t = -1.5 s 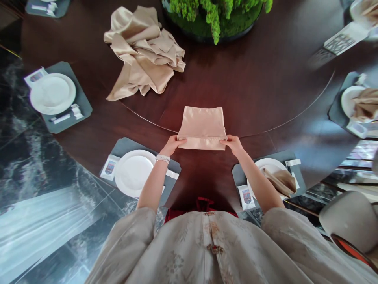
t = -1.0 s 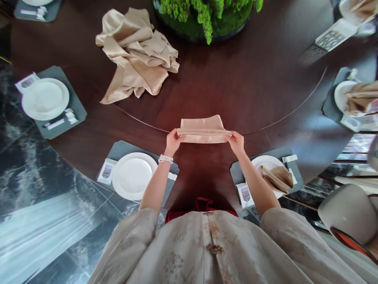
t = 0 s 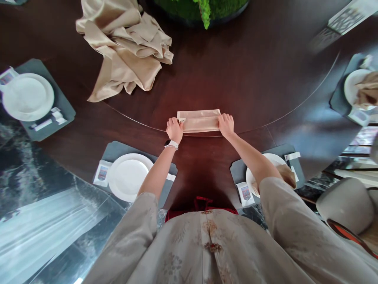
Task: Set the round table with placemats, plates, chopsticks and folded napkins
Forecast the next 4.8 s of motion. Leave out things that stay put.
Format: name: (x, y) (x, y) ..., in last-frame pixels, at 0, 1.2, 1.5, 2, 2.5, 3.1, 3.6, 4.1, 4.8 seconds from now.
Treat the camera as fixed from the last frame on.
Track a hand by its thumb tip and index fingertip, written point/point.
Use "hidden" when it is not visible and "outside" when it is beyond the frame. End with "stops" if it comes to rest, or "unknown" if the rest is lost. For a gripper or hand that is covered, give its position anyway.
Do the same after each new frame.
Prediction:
beige satin napkin: (199, 121) (214, 113) (212, 116) (212, 120) (206, 124) (202, 125) (199, 133) (175, 192) (116, 197)
left hand: (184, 122)/(181, 122) (209, 125)/(212, 110) (209, 129)/(208, 116) (214, 126)/(211, 115) (203, 133)/(206, 128) (200, 128)/(202, 130) (202, 137)/(201, 135) (172, 195)/(180, 184) (122, 203)/(126, 188)
right hand: (218, 120)/(217, 121) (210, 88)/(210, 92) (205, 125)/(206, 128) (212, 136)/(206, 132) (211, 131)/(208, 132) (207, 118)/(205, 117) (204, 133)/(209, 121) (192, 187)/(193, 180) (127, 191)/(131, 187)

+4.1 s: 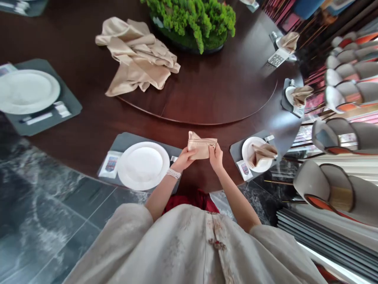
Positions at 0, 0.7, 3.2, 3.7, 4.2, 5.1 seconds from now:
beige satin napkin: (201, 146) (146, 168) (136, 167) stops
beige satin napkin: hidden hidden outside (106, 46) (86, 1) (117, 101)
left hand: (198, 151)/(200, 147) (141, 181)/(145, 166) outside (82, 18)/(81, 15) (58, 2)/(63, 9) (97, 79)/(93, 80)
right hand: (211, 146)/(209, 146) (143, 172)/(147, 169) outside outside/(147, 3) outside (148, 104)/(147, 104)

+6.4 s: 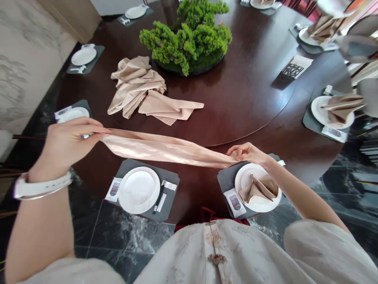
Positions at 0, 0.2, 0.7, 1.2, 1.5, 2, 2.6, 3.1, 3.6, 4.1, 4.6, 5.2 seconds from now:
beige satin napkin: (168, 150) (167, 155) (196, 159) (212, 165) (218, 155) (218, 97) (205, 119) (198, 124) (195, 124) (198, 131) (200, 137) (201, 137)
left hand: (105, 132)/(110, 133) (94, 133)/(102, 134) (110, 155)/(113, 154) (108, 160)/(109, 160) (125, 151)/(125, 147) (163, 82)/(163, 83) (191, 125)/(194, 120) (191, 152)/(193, 155) (193, 147)/(190, 149) (182, 143)/(181, 141) (187, 152)/(187, 152) (188, 148)/(187, 146)
right hand: (237, 160)/(242, 159) (236, 163)/(242, 164) (273, 151)/(276, 153) (312, 155)/(310, 155) (297, 136)/(303, 140) (279, 101)/(276, 101) (218, 148)/(215, 150) (222, 148)/(221, 150) (215, 141)/(219, 141) (219, 137)/(220, 137) (217, 145)/(220, 148) (216, 143)/(220, 144)

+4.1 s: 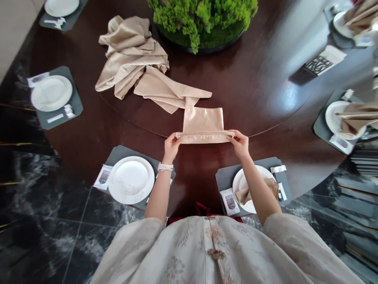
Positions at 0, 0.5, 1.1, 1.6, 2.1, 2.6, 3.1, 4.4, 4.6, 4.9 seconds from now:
beige satin napkin: (203, 126) (203, 131) (205, 132) (208, 134) (207, 131) (206, 128) (208, 126) (213, 127) (212, 128) (206, 128)
left hand: (183, 138)/(181, 135) (187, 147)/(187, 146) (189, 143)/(188, 140) (192, 141)/(188, 138) (190, 132)/(189, 133) (194, 128)/(193, 127) (196, 135)/(195, 135) (213, 130)/(212, 120) (215, 132)/(212, 121) (211, 133)/(210, 126)
right hand: (227, 137)/(227, 136) (221, 144)/(223, 146) (221, 142)/(224, 143) (227, 141)/(231, 142) (226, 132)/(227, 135) (221, 128)/(219, 129) (222, 121)/(222, 123) (206, 142)/(202, 137) (215, 140)/(210, 137) (210, 141)/(208, 134)

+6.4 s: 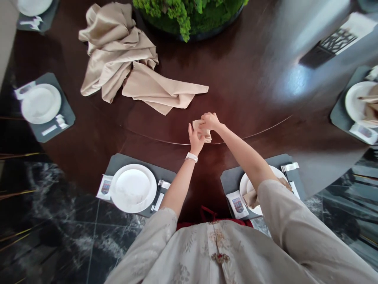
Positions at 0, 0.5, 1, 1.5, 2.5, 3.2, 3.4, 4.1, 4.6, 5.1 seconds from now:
beige satin napkin: (203, 131) (198, 146) (189, 220) (157, 253) (128, 191) (133, 193) (131, 193) (119, 190) stops
beige satin napkin: (160, 89) (160, 89) (160, 89) (160, 89) (160, 89) (160, 89) (160, 89) (160, 89) (160, 89) (120, 80)
dark wooden lazy susan: (201, 58) (201, 58) (201, 58) (201, 58) (201, 58) (201, 58) (201, 58) (158, 45) (151, 47) (120, 33)
left hand: (203, 134)/(201, 129) (199, 156)/(196, 148) (179, 259)/(186, 230) outside/(150, 269) (107, 210)/(114, 199) (126, 200)/(127, 198) (124, 202)/(126, 199) (116, 137)/(114, 117) (109, 130)/(109, 111) (93, 113)/(96, 98)
right hand: (201, 125)/(203, 123) (205, 163)/(208, 152) (199, 255)/(210, 226) outside (115, 197)/(127, 196) (144, 212)/(146, 205) (138, 214)/(139, 208) (129, 198)/(135, 192) (145, 115)/(153, 110) (104, 108)/(109, 105)

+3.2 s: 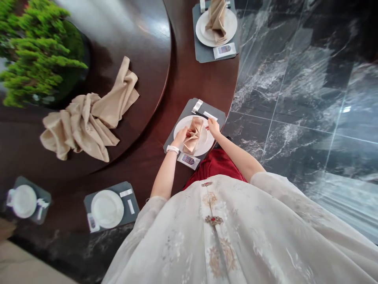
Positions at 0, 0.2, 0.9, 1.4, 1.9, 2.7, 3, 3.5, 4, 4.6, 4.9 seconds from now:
beige satin napkin: (194, 135) (193, 135) (189, 146) stops
beige satin napkin: (118, 96) (118, 96) (118, 96) (118, 96) (100, 122) (117, 149) (102, 151) (77, 164) (112, 139) (136, 134) (133, 135)
dark wooden lazy susan: (89, 67) (89, 67) (56, 89) (48, 100) (34, 114) (38, 112) stops
left hand: (189, 125)/(193, 133) (189, 126)/(192, 134) (145, 143)/(128, 140) (141, 153)/(124, 148) (123, 161)/(111, 155) (94, 142)/(97, 144) (72, 146)/(84, 151) outside (63, 123)/(64, 122) (108, 114)/(112, 118) (108, 127)/(111, 128)
right hand: (207, 119)/(204, 122) (210, 131)/(207, 132) (182, 113)/(181, 112) (133, 114)/(131, 108) (115, 135)/(115, 134) (99, 147)/(105, 147) (72, 144)/(83, 143) (104, 133)/(113, 131) (126, 123)/(131, 120) (106, 117)/(111, 116) (111, 114)/(112, 112)

